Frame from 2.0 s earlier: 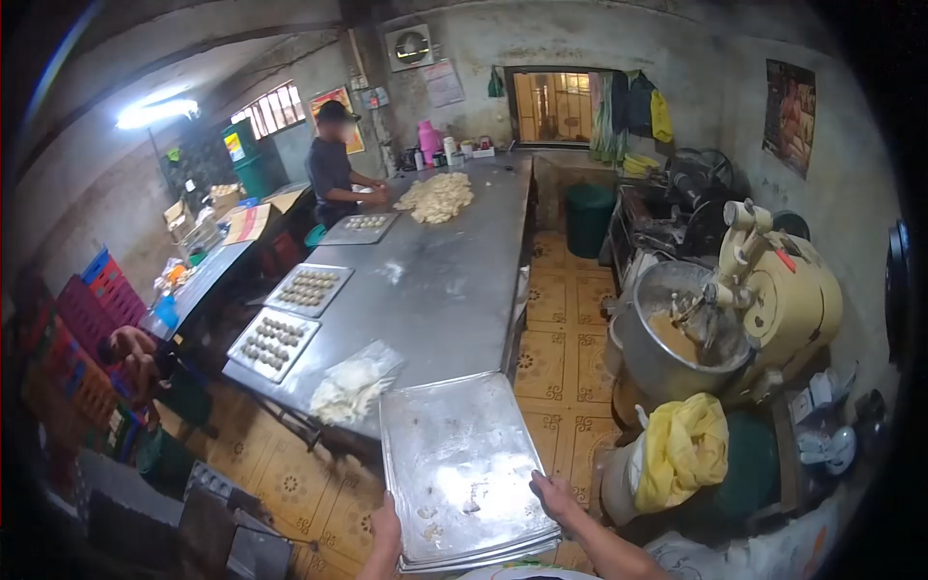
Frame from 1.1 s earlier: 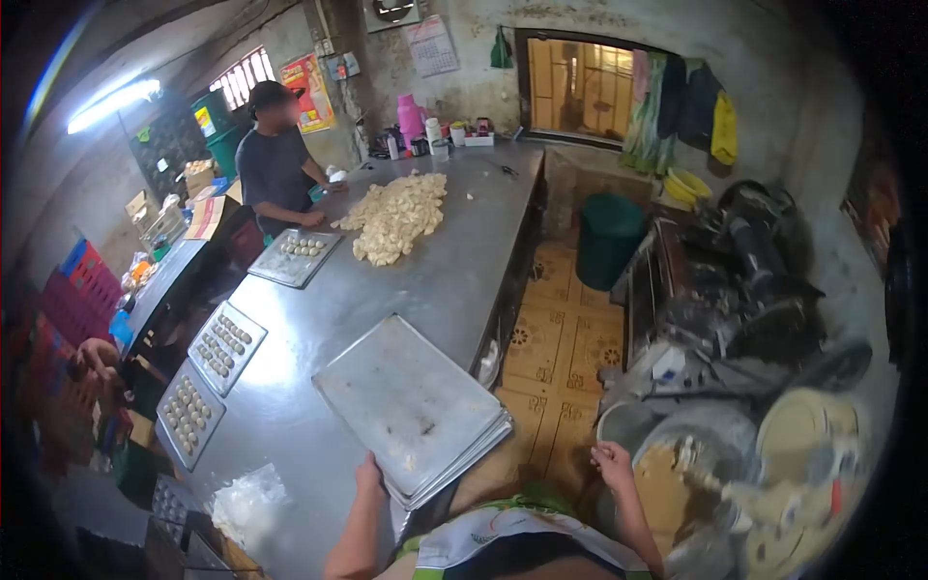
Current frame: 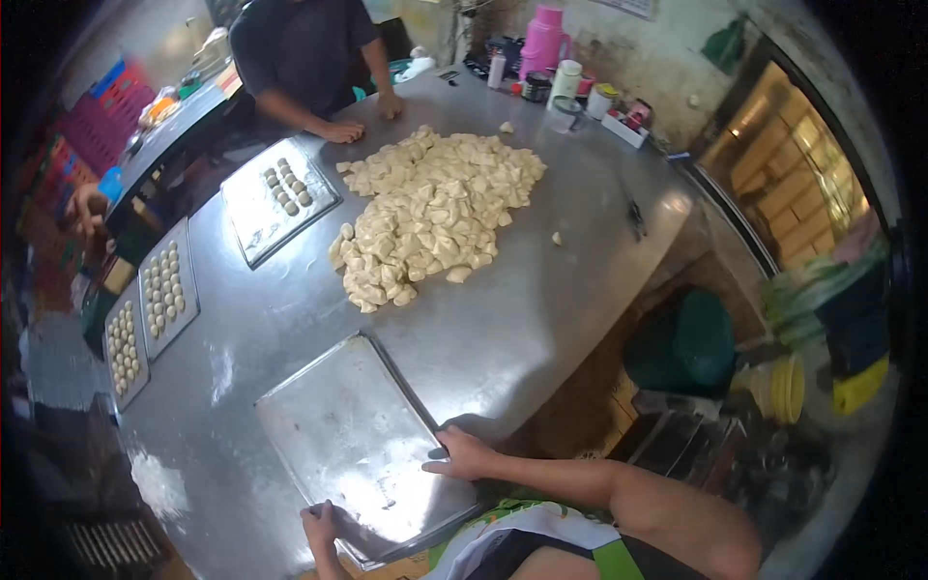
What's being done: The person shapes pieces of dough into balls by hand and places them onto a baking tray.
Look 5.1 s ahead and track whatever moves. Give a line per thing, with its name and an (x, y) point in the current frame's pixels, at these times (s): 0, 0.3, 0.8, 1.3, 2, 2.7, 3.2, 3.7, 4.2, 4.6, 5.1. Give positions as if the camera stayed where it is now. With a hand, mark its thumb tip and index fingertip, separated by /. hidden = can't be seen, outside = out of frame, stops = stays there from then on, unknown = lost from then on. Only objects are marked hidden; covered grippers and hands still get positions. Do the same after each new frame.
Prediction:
stack of metal baking trays: (365, 447) (366, 413) stops
dough ball: hidden hidden hidden hidden hidden hidden hidden hidden (376, 369) (338, 384) (347, 380)
dough ball: hidden hidden (538, 313) hidden hidden hidden hidden hidden (407, 348) (358, 370) (358, 370)
left hand: (327, 499)/(316, 506) (332, 472)/(311, 470) (480, 294)/(471, 286) (462, 302)/(456, 298) (496, 327)/(492, 317) (462, 326)/(457, 317) (459, 305)/(457, 300) (452, 280)/(445, 275) (380, 380)/(367, 364) (346, 388)/(331, 377) (367, 288)/(358, 281)
right hand: (428, 464)/(438, 440) (464, 330)/(463, 317) (539, 313)/(538, 306) (506, 291)/(504, 284) (508, 315)/(503, 310) (526, 293)/(521, 286) (493, 282)/(483, 271) (471, 267)/(476, 257) (415, 350)/(404, 340) (366, 331)/(363, 319) (497, 294)/(489, 285)

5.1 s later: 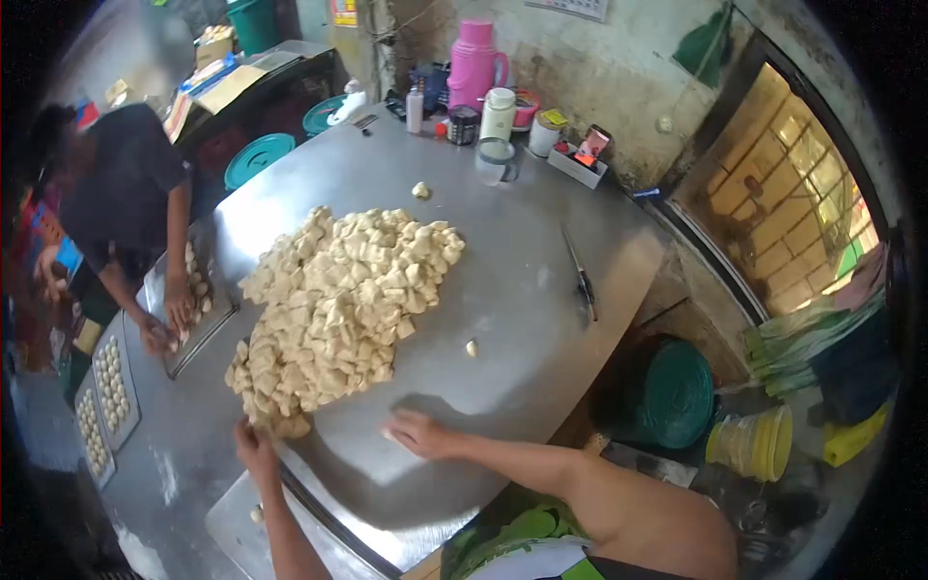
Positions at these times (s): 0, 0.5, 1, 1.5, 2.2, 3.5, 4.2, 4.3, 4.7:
dough ball: (389, 432) hidden hidden hidden hidden hidden hidden hidden (467, 428)
left hand: (260, 428)/(253, 418) (364, 458)/(355, 449) (363, 466)/(354, 458) (354, 468)/(351, 466) (360, 442)/(356, 440) (377, 472)/(374, 466) (372, 450)/(368, 450) stops
right hand: (389, 435)/(381, 424) (437, 415)/(441, 408) (450, 417)/(446, 412) (453, 431)/(441, 417) (422, 408)/(418, 398) (431, 434)/(425, 421) (440, 434)/(433, 420) (421, 419)/(417, 403) (459, 437)/(462, 424)

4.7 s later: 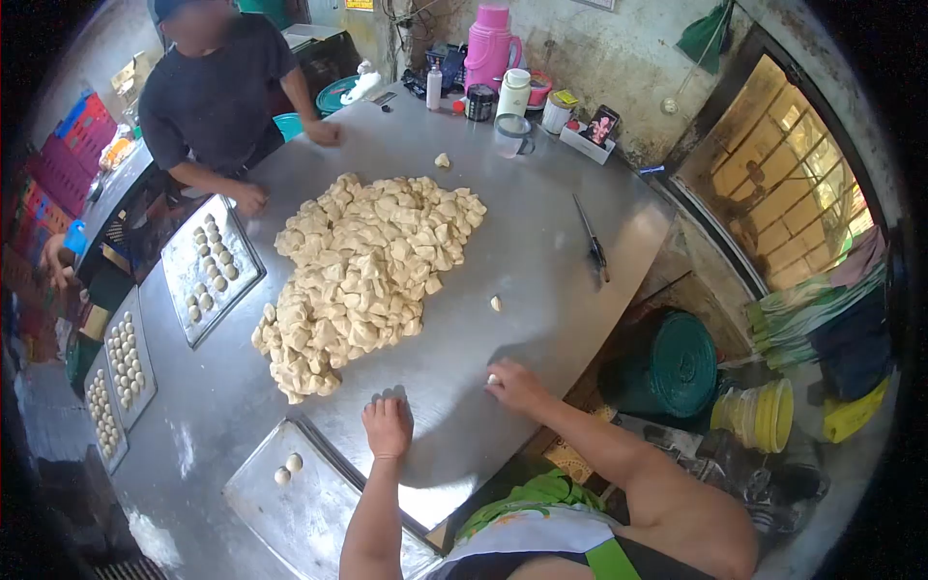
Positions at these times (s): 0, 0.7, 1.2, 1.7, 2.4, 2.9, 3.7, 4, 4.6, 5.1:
left hand: (401, 403)/(397, 405) (401, 404)/(397, 405) (410, 417)/(406, 416) (407, 422)/(401, 415) (391, 401)/(386, 394) (394, 399)/(389, 393) (384, 386)/(380, 384) (405, 418)/(402, 414) (406, 426)/(402, 421) (397, 422)/(398, 411)
right hand: (486, 388)/(488, 376) (487, 384)/(485, 376) (468, 404)/(456, 394) (450, 387)/(440, 372) (447, 363)/(438, 348) (427, 352)/(419, 337) (407, 350)/(406, 343) (439, 372)/(443, 365) (465, 375)/(460, 369) (454, 381)/(449, 371)

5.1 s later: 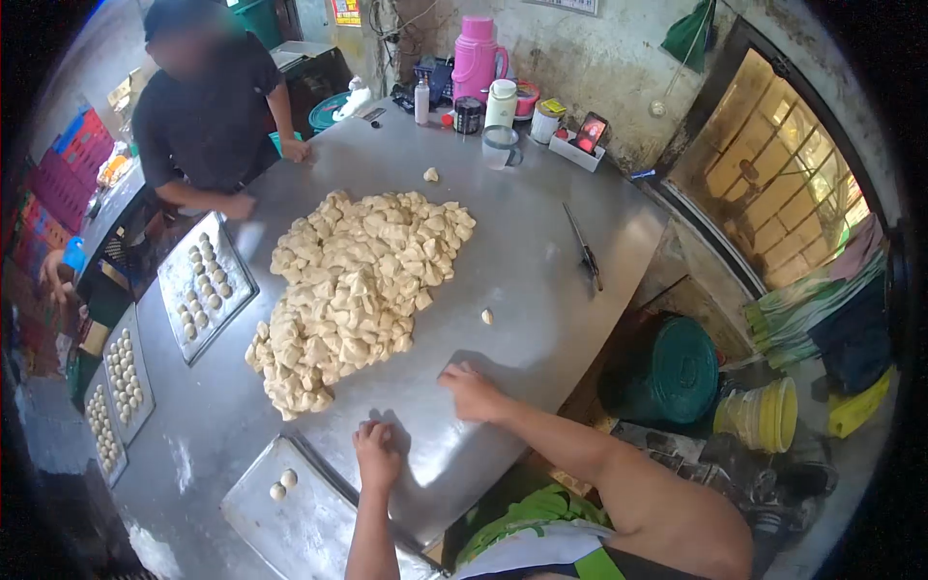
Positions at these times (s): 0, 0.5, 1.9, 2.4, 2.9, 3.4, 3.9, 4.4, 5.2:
dough ball: hidden (343, 522) (293, 509) stops
dough ball: hidden (414, 423) (305, 495) stops
dough ball: hidden hidden (476, 403) hidden hidden hidden hidden hidden (457, 380)
left hand: (389, 437)/(390, 427) (350, 531)/(335, 520) (326, 437)/(332, 440) (407, 418)/(397, 410) (401, 409)/(396, 403) (391, 399)/(381, 388) (385, 380)/(379, 378) (391, 425)/(385, 419) (395, 427)/(393, 415)
right hand: (446, 396)/(440, 386) (416, 431)/(414, 416) (480, 407)/(476, 395) (439, 389)/(445, 383) (442, 369)/(443, 365) (426, 372)/(421, 360) (405, 353)/(411, 345) (467, 385)/(468, 374) (454, 380)/(447, 372)

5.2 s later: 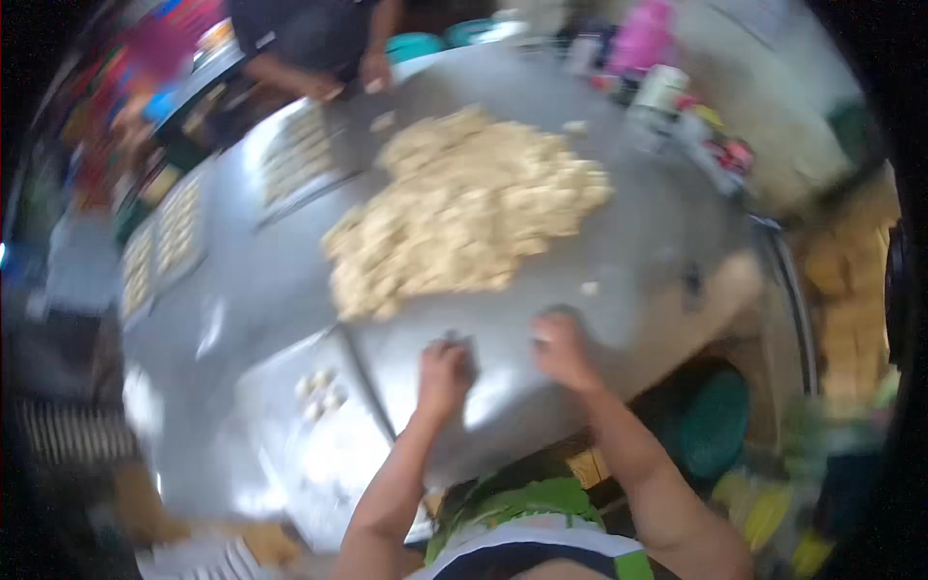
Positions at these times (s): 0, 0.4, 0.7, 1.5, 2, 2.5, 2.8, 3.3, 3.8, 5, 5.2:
dough ball: (539, 341) (387, 414) (344, 423) stops
dough ball: hidden hidden hidden (554, 386) hidden hidden hidden (511, 364) (358, 456) stops
left hand: (458, 365)/(462, 352) (339, 451)/(326, 435) (333, 448)/(318, 431) (369, 318)/(361, 313) (479, 370)/(475, 364) (492, 333)/(491, 326) (461, 348)/(462, 336) (437, 409)/(439, 392) (333, 470)/(326, 457) (468, 364)/(463, 351) (486, 399)/(485, 388)
right hand: (537, 340)/(534, 329) (390, 422)/(386, 411) (356, 423)/(355, 411) (554, 392)/(559, 382) (535, 351)/(541, 348) (520, 315)/(521, 312) (533, 323)/(533, 309) (499, 375)/(491, 358) (355, 461)/(352, 450) (540, 343)/(545, 333) (506, 367)/(509, 361)

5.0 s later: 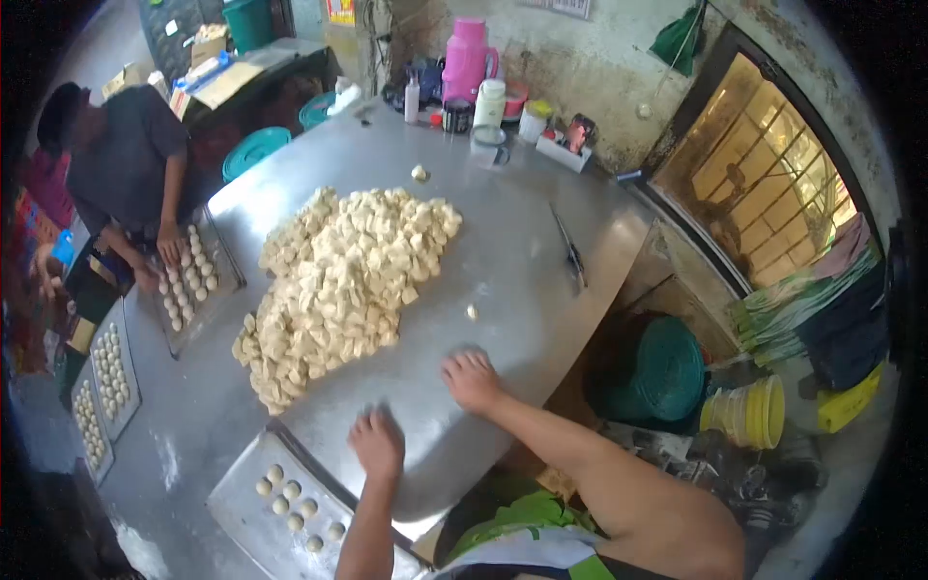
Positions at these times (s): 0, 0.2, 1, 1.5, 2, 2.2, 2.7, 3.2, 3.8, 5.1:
dough ball: hidden hidden hidden hidden hidden hidden hidden (374, 516) (352, 547) (352, 547)
left hand: (388, 417)/(379, 408) (420, 442)/(415, 433) (376, 402)/(368, 393) (366, 397)/(361, 391) (387, 446)/(381, 436) (393, 416)/(387, 407) (375, 407)/(369, 393) (368, 565)/(350, 556) (315, 553)/(294, 549) (412, 450)/(409, 441)
right hand: (445, 375)/(447, 365) (427, 408)/(428, 402) (410, 370)/(403, 360) (402, 354)/(401, 346) (456, 400)/(455, 393) (426, 374)/(425, 368) (416, 376)/(413, 368) (383, 520)/(369, 513) (399, 470)/(398, 464) (421, 425)/(418, 416)

